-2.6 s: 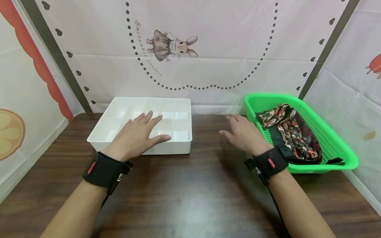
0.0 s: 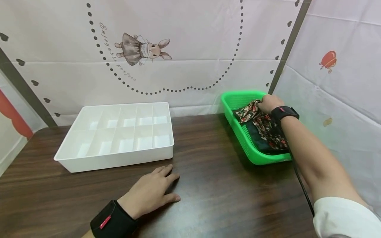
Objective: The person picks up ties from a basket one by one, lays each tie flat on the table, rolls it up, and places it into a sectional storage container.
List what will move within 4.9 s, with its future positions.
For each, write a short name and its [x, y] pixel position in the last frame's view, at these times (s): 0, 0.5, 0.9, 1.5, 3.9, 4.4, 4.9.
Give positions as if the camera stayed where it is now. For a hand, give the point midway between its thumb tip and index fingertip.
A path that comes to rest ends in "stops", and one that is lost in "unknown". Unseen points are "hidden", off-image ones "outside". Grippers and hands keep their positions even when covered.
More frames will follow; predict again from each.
colorful patterned tie: [260, 120] [260, 121] [263, 120] [268, 120] [219, 121] [178, 187] [172, 207]
right hand: [253, 107] [254, 106] [255, 101] [255, 95] unknown

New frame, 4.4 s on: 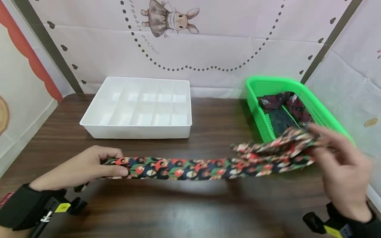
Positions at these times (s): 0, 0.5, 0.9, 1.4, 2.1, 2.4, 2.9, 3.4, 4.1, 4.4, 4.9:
colorful patterned tie: [199, 169] [188, 187] [186, 188] [184, 183] [186, 185] [180, 184] [184, 182] [186, 182] [166, 183] stops
left hand: [119, 167] [109, 169] [107, 169] [101, 166] [96, 162] [89, 163] [86, 163] [67, 175] [64, 172] [57, 176] [68, 177]
right hand: [302, 135] [250, 186] [237, 180] [259, 165] [272, 200] [263, 202] [277, 187] [264, 180] [166, 189] stops

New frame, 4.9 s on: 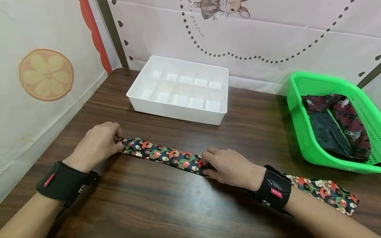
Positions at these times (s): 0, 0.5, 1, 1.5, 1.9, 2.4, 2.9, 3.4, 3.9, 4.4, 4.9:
colorful patterned tie: [195, 165] [207, 172] [204, 172] [205, 174] [205, 173] [209, 172] stops
left hand: [116, 142] [113, 131] [113, 135] [108, 136] [108, 137] [110, 138] [110, 136] [113, 135] [116, 138] stops
right hand: [197, 169] [161, 150] [118, 131] [112, 131] [112, 133] [115, 133] [117, 132] [117, 130] [115, 134] [120, 138] [118, 130]

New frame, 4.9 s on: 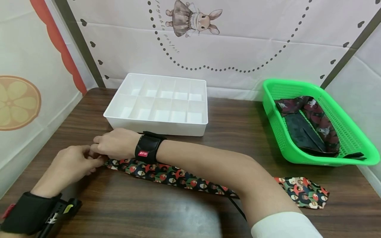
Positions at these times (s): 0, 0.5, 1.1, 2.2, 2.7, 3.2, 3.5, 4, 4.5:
left hand: [95, 161] [91, 159] [91, 160] [98, 161] [100, 158] [102, 160] [102, 161] [107, 161] [106, 165]
right hand: [97, 151] [108, 162] [94, 152] [95, 155] [100, 157] [100, 157] [100, 156] [101, 159] [105, 161]

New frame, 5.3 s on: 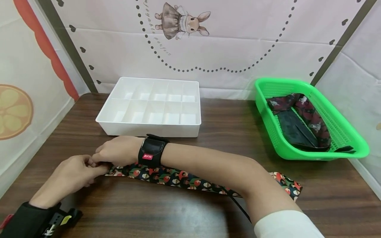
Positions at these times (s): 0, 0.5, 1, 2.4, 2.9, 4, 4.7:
colorful patterned tie: [186, 180] [185, 182] [181, 183] [182, 184] [183, 185] [180, 185] [178, 186]
left hand: [97, 169] [96, 166] [99, 168] [102, 166] [105, 169] [103, 164] [104, 163]
right hand: [99, 162] [96, 163] [98, 160] [102, 166] stops

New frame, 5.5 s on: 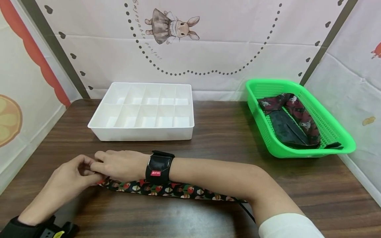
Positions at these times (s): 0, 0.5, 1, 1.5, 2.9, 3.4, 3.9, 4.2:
colorful patterned tie: [171, 190] [173, 189] [173, 189] [174, 189] [178, 187] stops
left hand: [94, 168] [95, 164] [96, 164] [99, 165] [106, 163] [109, 165] [112, 162] [112, 162]
right hand: [97, 172] [99, 173] [100, 175] [100, 174] [104, 170] [106, 171] [111, 170] [110, 171]

